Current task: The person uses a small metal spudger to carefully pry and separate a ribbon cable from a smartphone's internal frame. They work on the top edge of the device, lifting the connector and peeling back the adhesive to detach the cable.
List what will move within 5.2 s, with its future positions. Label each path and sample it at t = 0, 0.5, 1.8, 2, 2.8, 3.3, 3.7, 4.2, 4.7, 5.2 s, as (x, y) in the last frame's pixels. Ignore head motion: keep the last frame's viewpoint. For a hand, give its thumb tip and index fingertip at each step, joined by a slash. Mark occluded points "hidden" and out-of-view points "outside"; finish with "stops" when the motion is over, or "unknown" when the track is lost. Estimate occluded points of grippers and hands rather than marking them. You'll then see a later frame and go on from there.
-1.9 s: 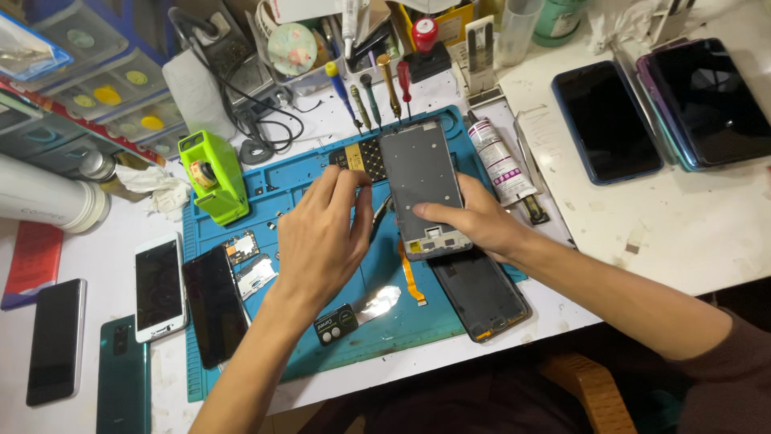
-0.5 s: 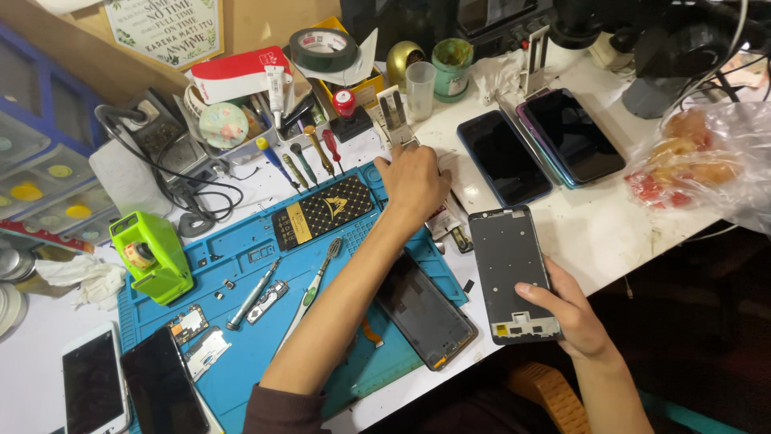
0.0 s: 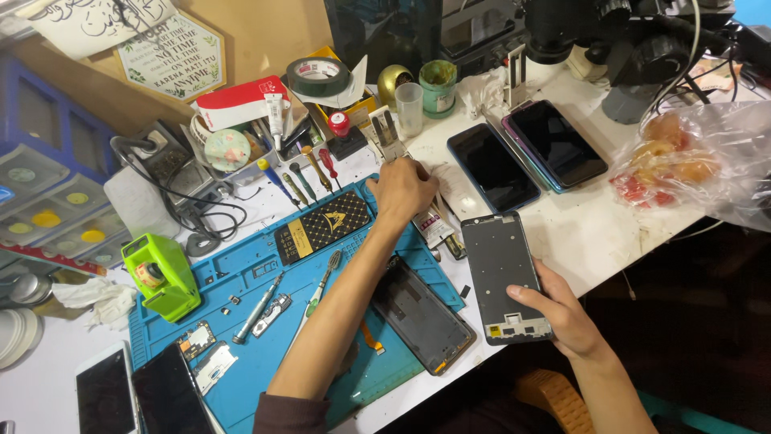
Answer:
dark gray smartphone internal frame: (505, 277) (503, 279) (333, 264) (320, 240) (374, 230) (366, 234) (362, 234) (362, 234) (366, 230) (365, 227)
small thin metal prying tool: hidden hidden (261, 268) (265, 275) (310, 307) (314, 303) (319, 303) (321, 305) (314, 303) (316, 299)
left hand: (429, 182)/(428, 193) (425, 188)/(417, 197) (259, 279)/(268, 279) (264, 288)/(275, 291) (316, 309)/(318, 300) (311, 309)/(318, 310) (317, 309)/(324, 309) (320, 311)/(326, 312) (318, 303)/(321, 309) (316, 301)/(320, 308)
right hand: (512, 286)/(496, 256) (510, 288)/(495, 258) (335, 282)/(319, 260) (321, 277)/(304, 249) (358, 291)/(344, 263) (338, 284)/(332, 270) (336, 287)/(329, 273) (335, 287)/(328, 273) (339, 285)/(334, 271) (338, 282)/(334, 266)

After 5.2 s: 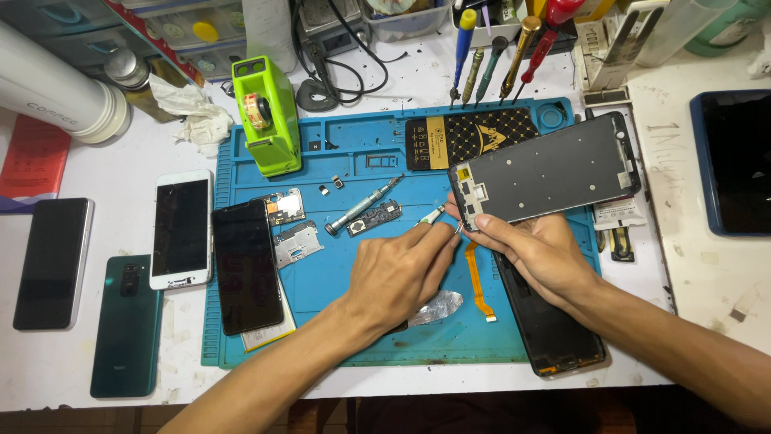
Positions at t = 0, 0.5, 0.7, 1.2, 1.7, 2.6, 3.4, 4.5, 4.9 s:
dark gray smartphone internal frame: (543, 171) (542, 173) (541, 172) (538, 173) (540, 172) (542, 184) (553, 192) stops
small thin metal prying tool: (451, 236) (449, 240) (454, 242) (447, 242) (446, 242) (435, 246) (441, 250) (443, 239) (450, 239)
left hand: (451, 240)/(448, 249) (452, 245)/(451, 251) (455, 246)/(451, 253) (452, 246)/(445, 252) (449, 244)/(443, 252) (445, 248)/(449, 239) (452, 250)/(464, 240) (453, 244)/(459, 237) (456, 241)/(463, 231)
right hand: (474, 223)/(470, 198) (476, 224)/(470, 198) (476, 224)/(470, 198) (471, 226)/(466, 201) (469, 222)/(468, 198) (483, 235)/(486, 220) (477, 236)/(481, 220) (478, 228)/(483, 207) (478, 229)/(481, 209)

